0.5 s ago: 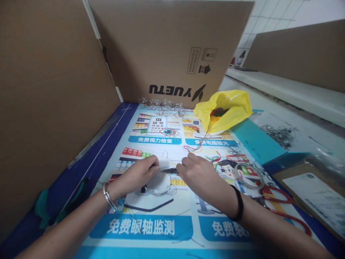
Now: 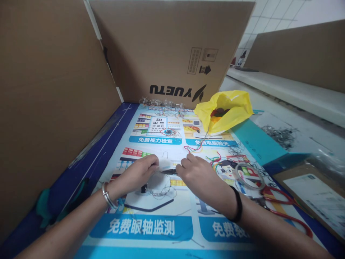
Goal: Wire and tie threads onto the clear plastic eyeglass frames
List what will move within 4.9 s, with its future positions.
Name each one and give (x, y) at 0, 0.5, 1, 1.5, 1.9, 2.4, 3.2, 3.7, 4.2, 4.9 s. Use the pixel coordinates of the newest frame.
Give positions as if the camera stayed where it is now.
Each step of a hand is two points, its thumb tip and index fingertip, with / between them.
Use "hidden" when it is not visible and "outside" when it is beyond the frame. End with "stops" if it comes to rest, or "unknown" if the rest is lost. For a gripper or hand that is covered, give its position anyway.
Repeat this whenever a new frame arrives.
right hand: (183, 173)/(183, 174) (182, 172)/(183, 174) (187, 173)/(187, 175) (183, 172)/(184, 174) (182, 172)/(183, 174) (183, 172)/(184, 174) (178, 178)/(180, 176) (177, 176)/(180, 175) (176, 177)/(180, 176) (181, 174)/(183, 172)

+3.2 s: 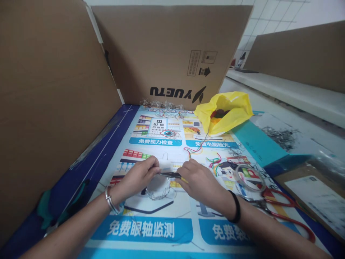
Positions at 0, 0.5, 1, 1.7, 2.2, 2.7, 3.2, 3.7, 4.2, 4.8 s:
yellow-handled needle-nose pliers: (176, 176) (175, 174) (175, 174) (177, 171) (175, 171) (173, 171) stops
round silver wire frame: (158, 187) (158, 185) (157, 185) (158, 182) (159, 182) stops
right hand: (178, 180)/(180, 177) (177, 178)/(180, 177) (176, 179)/(180, 178) (181, 176)/(183, 173) (178, 175)/(180, 174) (178, 173)/(180, 175) (178, 173)/(180, 175) (182, 170)/(181, 171) (178, 172)/(180, 172) (182, 172)/(179, 173)

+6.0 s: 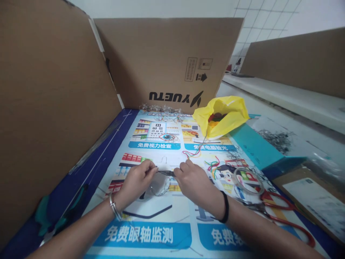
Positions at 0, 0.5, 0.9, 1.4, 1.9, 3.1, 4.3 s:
yellow-handled needle-nose pliers: (171, 173) (173, 173) (179, 158) (173, 159) (173, 156) (173, 165) (170, 167)
round silver wire frame: (159, 183) (159, 184) (160, 185) (159, 185) (158, 186) (155, 190) (157, 187)
right hand: (177, 175)/(179, 178) (177, 176)/(179, 175) (181, 160)/(184, 159) (180, 160)/(179, 161) (181, 159)/(178, 156) (172, 170)/(171, 170) (170, 172)/(171, 174)

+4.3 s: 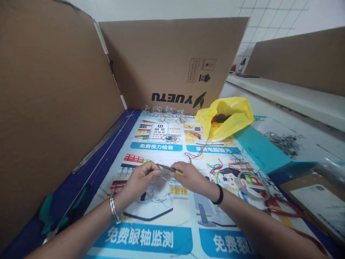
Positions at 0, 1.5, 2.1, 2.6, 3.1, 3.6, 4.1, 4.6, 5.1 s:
left hand: (160, 171)/(158, 175) (157, 169)/(156, 174) (154, 165)/(152, 172) (155, 168)/(153, 175) (160, 170)/(157, 178) stops
right hand: (171, 174)/(173, 176) (175, 178)/(175, 176) (171, 175)/(174, 180) (168, 177)/(174, 181) (173, 176)/(177, 180) (172, 176)/(176, 180) (173, 176)/(176, 180) (172, 176)/(176, 181) (178, 176)/(177, 175)

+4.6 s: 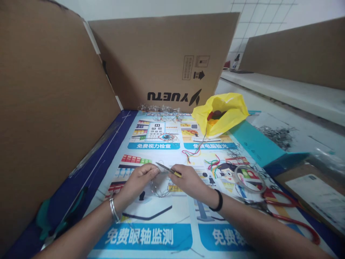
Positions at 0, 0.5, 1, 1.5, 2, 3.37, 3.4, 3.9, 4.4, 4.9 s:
yellow-handled needle-nose pliers: (170, 170) (173, 172) (172, 174) (172, 175) (172, 176) (178, 170) (178, 170) (174, 173) (172, 177) (171, 178)
round silver wire frame: (161, 184) (157, 187) (157, 192) (156, 192) (156, 192) (155, 190) (155, 190) (155, 191) (156, 193) (156, 194)
right hand: (171, 175)/(174, 179) (176, 174)/(175, 173) (178, 173)/(174, 174) (179, 172)/(177, 173) (179, 173)/(176, 171) (185, 171)/(184, 173) (185, 171)/(184, 172) (181, 170)/(177, 172) (179, 173)/(176, 172) (178, 174)/(175, 173)

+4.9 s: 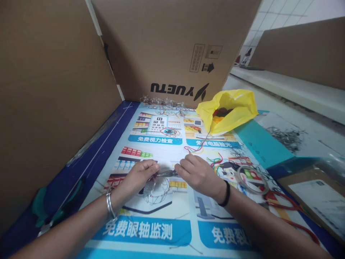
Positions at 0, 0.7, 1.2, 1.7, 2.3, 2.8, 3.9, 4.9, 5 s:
round silver wire frame: (156, 189) (157, 190) (157, 190) (157, 190) (160, 189) (162, 189) (161, 186) stops
left hand: (161, 165)/(157, 176) (161, 166)/(156, 177) (161, 166)/(155, 177) (161, 166)/(157, 177) (162, 169)/(160, 173) (160, 176)/(160, 177) (161, 169)/(160, 174) stops

